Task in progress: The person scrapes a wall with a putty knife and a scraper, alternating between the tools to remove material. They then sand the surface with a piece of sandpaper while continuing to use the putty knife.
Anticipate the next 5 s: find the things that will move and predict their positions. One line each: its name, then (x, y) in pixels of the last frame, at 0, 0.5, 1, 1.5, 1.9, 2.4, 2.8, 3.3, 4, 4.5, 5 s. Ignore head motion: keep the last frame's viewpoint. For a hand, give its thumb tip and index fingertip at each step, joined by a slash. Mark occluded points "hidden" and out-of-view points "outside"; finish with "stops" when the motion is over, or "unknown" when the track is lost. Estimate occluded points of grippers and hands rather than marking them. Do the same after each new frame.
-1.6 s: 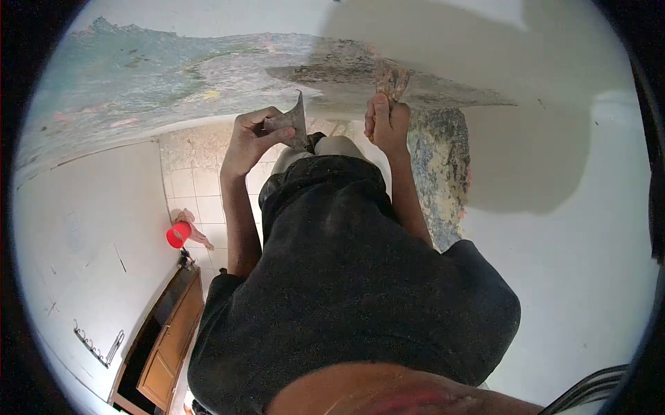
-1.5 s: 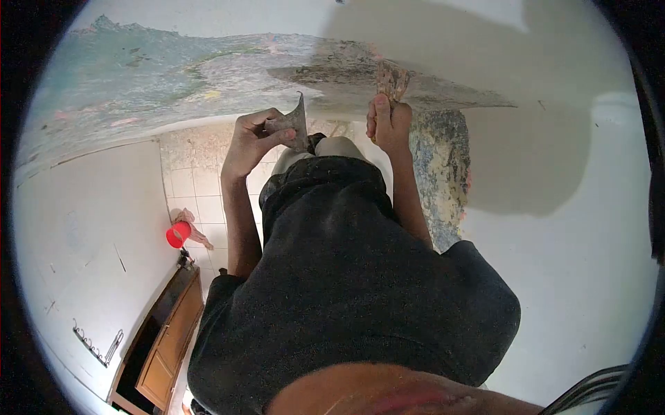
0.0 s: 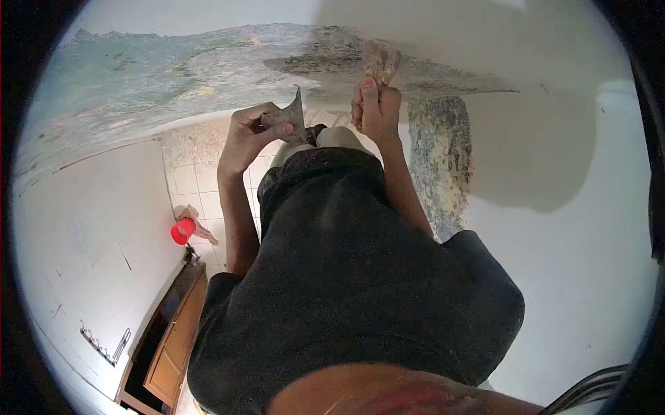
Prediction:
putty knife with yellow handle: (375, 80) (368, 81) (369, 77) (365, 75) (364, 98) (395, 107) (398, 98) (395, 90) (398, 90) (398, 91) (399, 85)
flat metal scraper blade: (289, 119) (289, 118) (273, 120) (269, 121) (268, 116) (301, 47) (323, 83) (312, 105) (316, 101) (316, 104) (314, 108)
left hand: (292, 127)/(289, 122) (293, 125)/(288, 118) (274, 125)/(272, 121) (272, 128)/(269, 123) (271, 113)/(269, 110) (279, 50)/(304, 36) (312, 66)/(325, 65) (300, 96)/(301, 89) (309, 93)/(306, 89) (311, 98)/(307, 98) (310, 103)/(307, 102)
right hand: (365, 82)/(358, 105) (359, 78)/(353, 103) (359, 73)/(349, 102) (356, 78)/(346, 107) (357, 94)/(357, 118) (381, 113)/(381, 121) (375, 112)/(372, 100) (374, 103)/(368, 95) (376, 98)/(371, 91) (373, 106)/(369, 100) (375, 99)/(372, 95)

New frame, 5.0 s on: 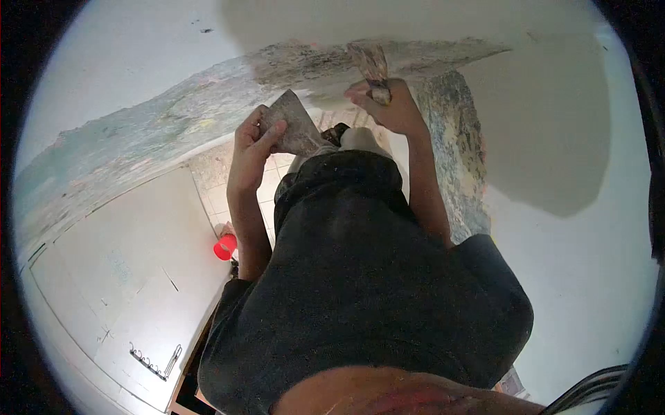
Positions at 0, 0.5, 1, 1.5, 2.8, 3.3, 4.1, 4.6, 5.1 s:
putty knife with yellow handle: (375, 77) (375, 83) (374, 85) (369, 81) (361, 84) (359, 82) (363, 85) (359, 84) (353, 79)
flat metal scraper blade: (290, 124) (284, 126) (287, 124) (276, 125) (277, 126) (275, 132) (281, 133) (282, 129) (275, 130)
left hand: (284, 121)/(282, 120) (277, 122)/(276, 124) (279, 118)/(277, 119) (268, 121)/(266, 118) (268, 121)/(266, 123) (266, 126)/(265, 128) (273, 127)/(273, 127) (273, 125)/(272, 127) (266, 126)/(264, 128)
right hand: (353, 98)/(351, 94) (350, 101)/(350, 100) (352, 102)/(351, 103) (347, 105)/(345, 104) (336, 104)/(335, 107) (334, 99)/(333, 101) (339, 101)/(338, 105) (339, 106)/(338, 107) (327, 97)/(327, 101)

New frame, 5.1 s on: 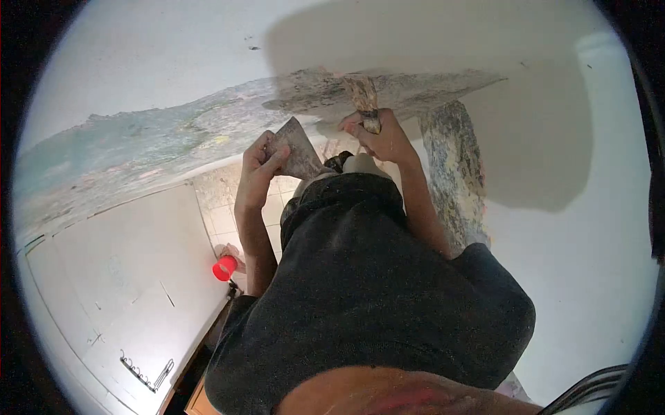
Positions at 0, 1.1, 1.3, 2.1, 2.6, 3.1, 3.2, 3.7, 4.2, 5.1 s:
left hand: (286, 145)/(283, 147) (293, 134)/(290, 135) (294, 133)/(291, 135) (293, 138)/(290, 140) (298, 140)/(295, 142) (286, 139)/(283, 142) (288, 143)/(285, 146) (295, 140)/(290, 141) (294, 141)/(290, 143) (287, 147)/(285, 148)
right hand: (343, 122)/(342, 126) (365, 107)/(361, 132) (365, 110)/(363, 133) (363, 108)/(362, 135) (363, 105)/(362, 129) (368, 106)/(368, 129) (365, 104)/(366, 127) (361, 96)/(365, 122) (369, 105)/(374, 129) (366, 102)/(371, 131)

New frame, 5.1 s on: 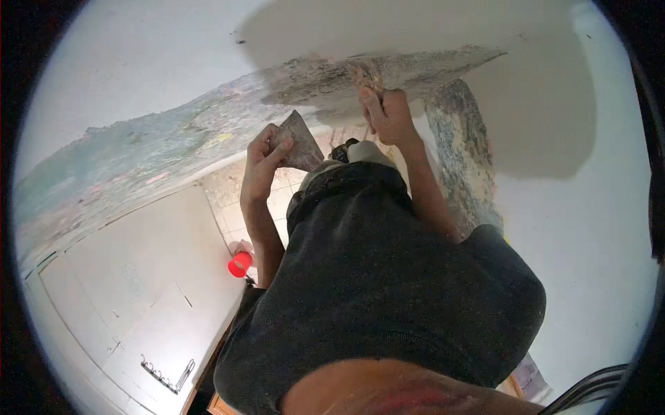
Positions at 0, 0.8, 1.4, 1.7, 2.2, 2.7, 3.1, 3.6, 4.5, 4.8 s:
putty knife with yellow handle: (371, 90) (383, 87) (373, 88) (378, 87) (378, 87) (376, 89) (373, 85) (373, 87) (380, 81) (381, 76)
flat metal scraper blade: (296, 142) (297, 140) (297, 139) (299, 139) (306, 138) (309, 139) (306, 142) (310, 143) (318, 131) (320, 125)
left hand: (289, 138)/(287, 139) (289, 134)/(287, 137) (293, 134)/(290, 137) (296, 134)/(292, 137) (305, 133)/(301, 135) (305, 135)/(302, 138) (302, 136)/(299, 140) (309, 137)/(305, 141) (319, 123)/(315, 124) (322, 117)/(318, 116)
right hand: (365, 86)/(374, 115) (367, 93)/(376, 109) (367, 91)/(377, 113) (367, 92)/(377, 113) (369, 95)/(379, 111) (368, 92)/(376, 115) (365, 91)/(375, 112) (365, 92)/(374, 114) (370, 90)/(385, 105) (373, 86)/(392, 96)

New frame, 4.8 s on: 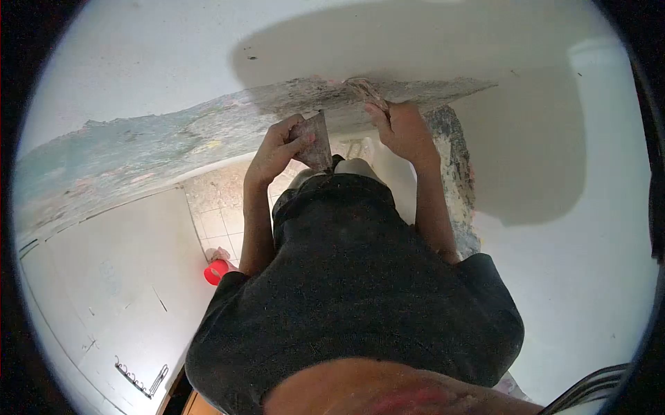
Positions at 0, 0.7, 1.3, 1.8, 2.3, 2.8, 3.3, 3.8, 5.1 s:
putty knife with yellow handle: (375, 101) (367, 108) (372, 106) (364, 105) (373, 106) (374, 106) (372, 107) (369, 110) (363, 114)
flat metal scraper blade: (312, 143) (301, 142) (299, 145) (286, 149) (288, 150) (292, 155) (287, 160) (281, 154) (288, 157)
left hand: (314, 136)/(311, 134) (302, 135)/(296, 137) (300, 137)/(296, 140) (285, 140)/(282, 145) (286, 142)/(282, 147) (292, 147)/(288, 151) (286, 154)/(282, 157) (280, 147)/(278, 150) (289, 149)/(285, 152)
right hand: (367, 110)/(383, 121) (356, 114)/(366, 123) (362, 113)/(372, 126) (358, 112)/(366, 126) (365, 111)/(375, 132) (362, 109)/(371, 130) (362, 113)/(370, 137) (361, 114)/(369, 134) (352, 114)/(355, 137)

